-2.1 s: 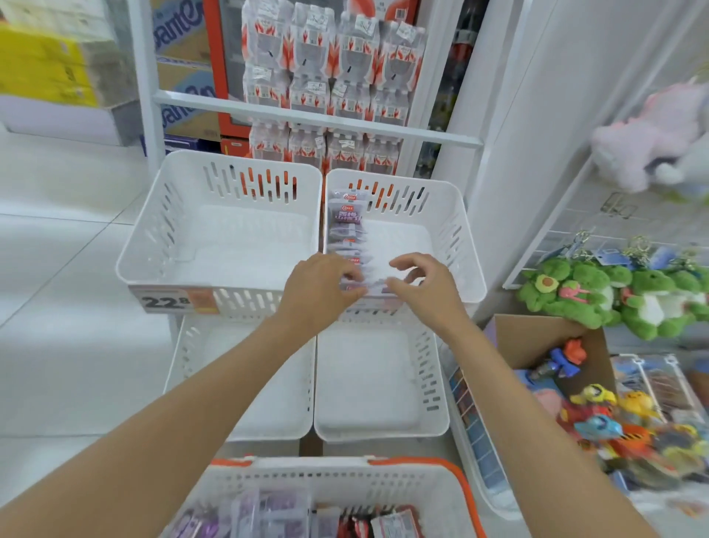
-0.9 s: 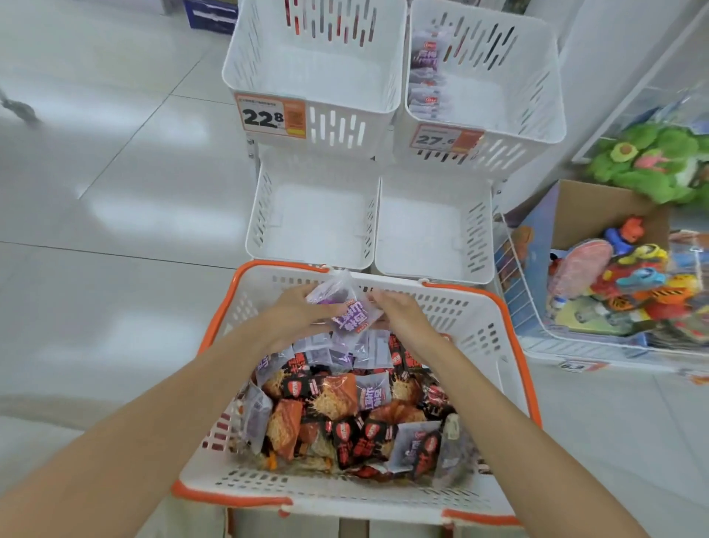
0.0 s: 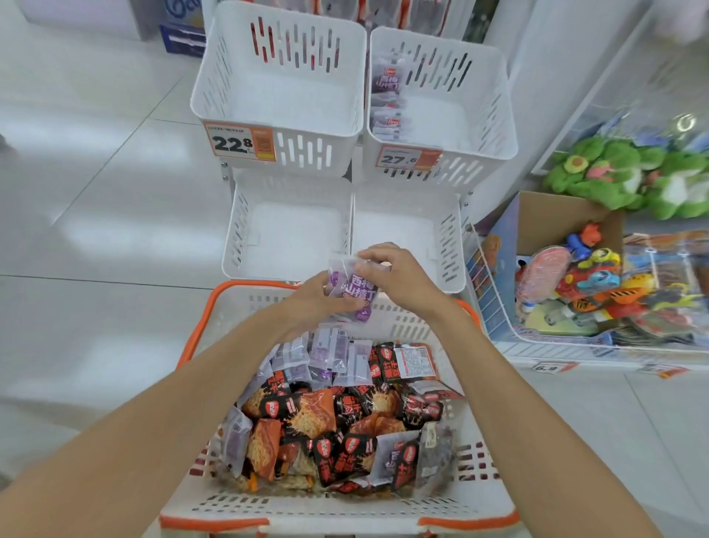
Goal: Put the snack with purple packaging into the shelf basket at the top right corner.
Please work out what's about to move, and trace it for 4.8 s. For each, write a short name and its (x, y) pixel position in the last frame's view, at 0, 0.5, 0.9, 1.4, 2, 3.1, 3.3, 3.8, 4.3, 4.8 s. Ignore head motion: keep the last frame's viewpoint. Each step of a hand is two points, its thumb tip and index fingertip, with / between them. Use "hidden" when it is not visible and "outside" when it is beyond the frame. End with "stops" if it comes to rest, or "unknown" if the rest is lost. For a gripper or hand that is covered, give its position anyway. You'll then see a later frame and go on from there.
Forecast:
bunch of purple snack packets: (352, 289) (396, 238) (384, 222) (410, 192) (446, 105) (425, 131) stops
bunch of purple snack packets: hidden hidden hidden hidden hidden hidden hidden (318, 342) (318, 342) (337, 326)
left hand: (365, 303)/(357, 288) (391, 252)/(391, 220) (369, 233)/(371, 203) (409, 192)/(403, 200) (445, 127)/(444, 98) (419, 127)/(426, 122) (419, 129)/(424, 112) (380, 210)/(376, 202) (275, 334)/(278, 329) (330, 340)/(331, 324)
right hand: (356, 266)/(351, 263) (418, 203)/(411, 202) (405, 238)/(411, 228) (424, 196)/(421, 169) (448, 124)/(447, 101) (427, 140)/(423, 129) (426, 137)/(428, 116) (406, 213)/(400, 207) (333, 368)/(331, 338) (350, 299)/(334, 309)

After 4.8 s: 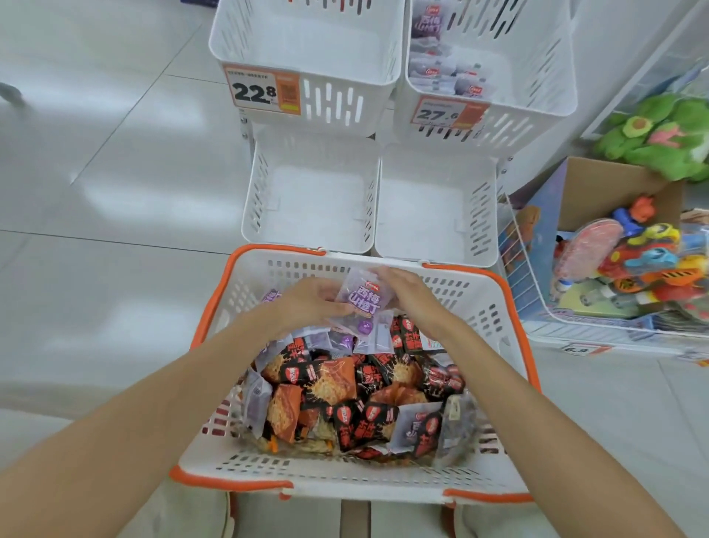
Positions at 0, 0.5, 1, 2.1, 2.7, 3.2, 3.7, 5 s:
bunch of purple snack packets: (363, 297) (326, 287) (402, 227) outside (465, 58) stops
left hand: (356, 312)/(357, 295) (323, 294)/(322, 285) (400, 251)/(397, 247) outside (445, 56)/(447, 46) (439, 44)/(438, 30) (371, 213)/(371, 205) (285, 320)/(286, 294)
right hand: (378, 269)/(360, 279) (396, 306)/(392, 298) (433, 228)/(425, 234) (509, 13)/outside (457, 57)/(456, 54) (463, 55)/(475, 36) (406, 209)/(402, 202) (336, 330)/(347, 317)

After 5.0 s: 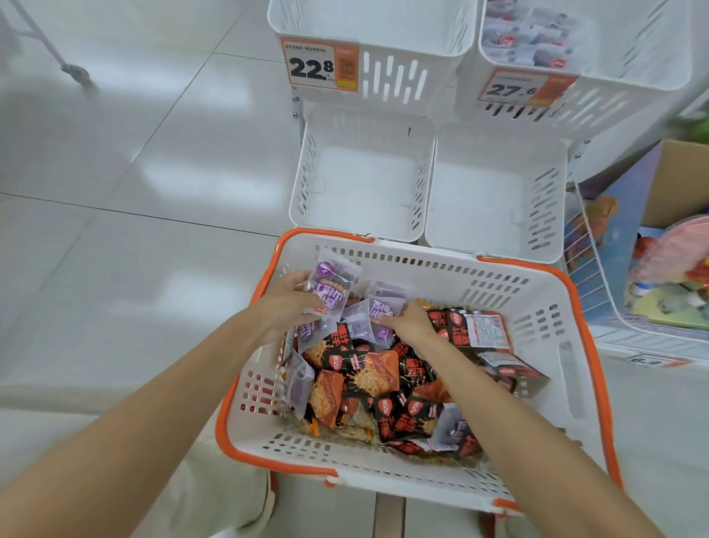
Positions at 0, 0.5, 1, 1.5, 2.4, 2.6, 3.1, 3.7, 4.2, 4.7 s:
bunch of purple snack packets: (331, 284) (385, 267) (460, 215) outside outside stops
bunch of purple snack packets: hidden hidden hidden hidden hidden hidden (343, 253) (316, 295) (308, 267) (277, 254)
left hand: (330, 308)/(331, 281) (359, 246)/(352, 268) (459, 224)/(449, 202) outside outside outside (506, 28)/(506, 6) (304, 283)/(299, 268) (326, 281)/(320, 264) (289, 270)/(287, 244)
right hand: (379, 320)/(391, 307) (420, 264)/(420, 243) (470, 218)/(476, 205) outside (529, 24)/outside (526, 27)/outside (548, 45)/(561, 7) (364, 332)/(370, 307) (362, 273)/(357, 281) (303, 288)/(313, 303)

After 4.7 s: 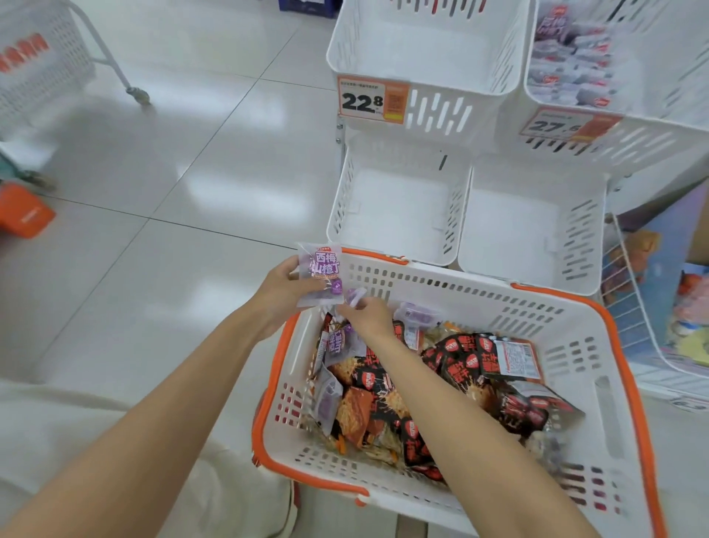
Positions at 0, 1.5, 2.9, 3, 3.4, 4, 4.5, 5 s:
bunch of purple snack packets: (321, 273) outside (640, 99) (639, 99) (639, 99) hidden hidden hidden
bunch of purple snack packets: hidden hidden hidden hidden (346, 338) (346, 338) (361, 283) (312, 286)
left hand: (330, 287)/(329, 263) (672, 53)/(669, 4) (585, 117)/(596, 96) (585, 118)/(596, 95) (545, 145)/(546, 131) (342, 307)/(344, 297) (359, 297)/(343, 261) (316, 300)/(300, 269)
right hand: (338, 305)/(347, 320) (675, 55)/(692, 1) (630, 131)/(632, 118) (637, 114)/(638, 94) (577, 155)/(583, 144) (381, 341)/(386, 344) (374, 295)/(378, 287) (326, 392)/(342, 395)

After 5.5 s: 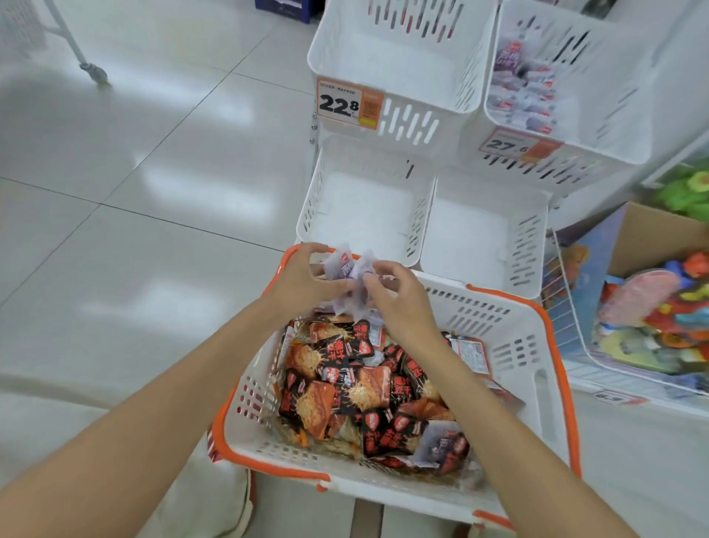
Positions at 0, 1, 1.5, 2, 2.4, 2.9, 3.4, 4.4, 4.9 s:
bunch of purple snack packets: (350, 277) (469, 217) (549, 138) (596, 115) (577, 135) (568, 136) (581, 117) hidden hidden
bunch of purple snack packets: (433, 444) (433, 444) hidden hidden hidden hidden hidden (430, 431) (348, 297)
left hand: (354, 285)/(334, 251) (462, 200)/(462, 206) (576, 144)/(576, 123) (552, 138)/(552, 98) (548, 142)/(551, 101) (549, 141)/(551, 102) (557, 125)/(557, 95) (390, 340)/(386, 327) (352, 309)/(345, 298)
right hand: (368, 274)/(370, 264) (485, 234)/(487, 220) (582, 123)/(592, 83) (594, 132)/(601, 95) (574, 136)/(568, 125) (565, 148)/(558, 124) (587, 129)/(591, 104) (437, 417)/(440, 428) (402, 317)/(402, 306)

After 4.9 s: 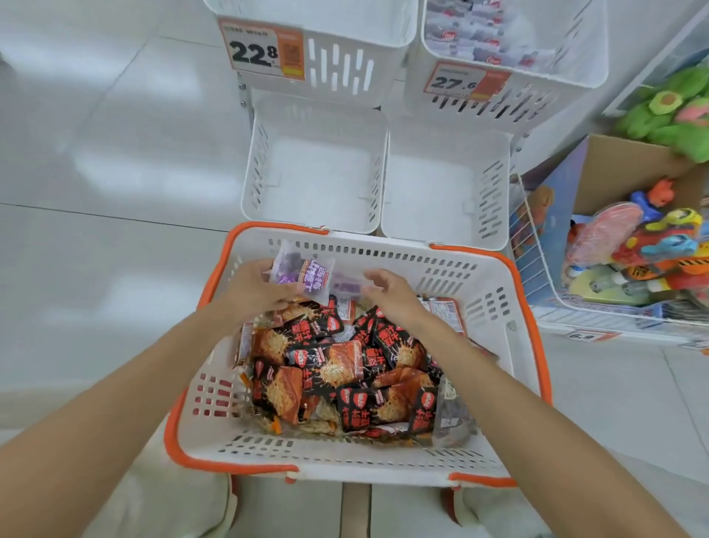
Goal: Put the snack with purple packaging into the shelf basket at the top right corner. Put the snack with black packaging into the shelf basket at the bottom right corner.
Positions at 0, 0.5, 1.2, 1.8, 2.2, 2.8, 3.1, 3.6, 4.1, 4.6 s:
bunch of purple snack packets: (302, 274) (287, 274) (365, 234) (385, 196) (506, 78) (544, 5) (541, 15) (519, 23) (523, 15) (523, 15)
left hand: (304, 288)/(298, 276) (292, 282)/(283, 272) (341, 204)/(355, 218) (370, 182)/(377, 185) (466, 104)/(461, 65) (492, 60)/(486, 16) (490, 62)/(483, 22) (494, 55)/(485, 17) (490, 13)/outside (309, 211)/(300, 203)
right hand: (363, 287)/(363, 276) (356, 277)/(356, 286) (381, 239)/(392, 234) (388, 199)/(398, 186) (487, 105)/(498, 73) (533, 36)/outside (549, 30)/(547, 0) (508, 39)/(508, 20) (534, 8)/outside (362, 242)/(355, 228)

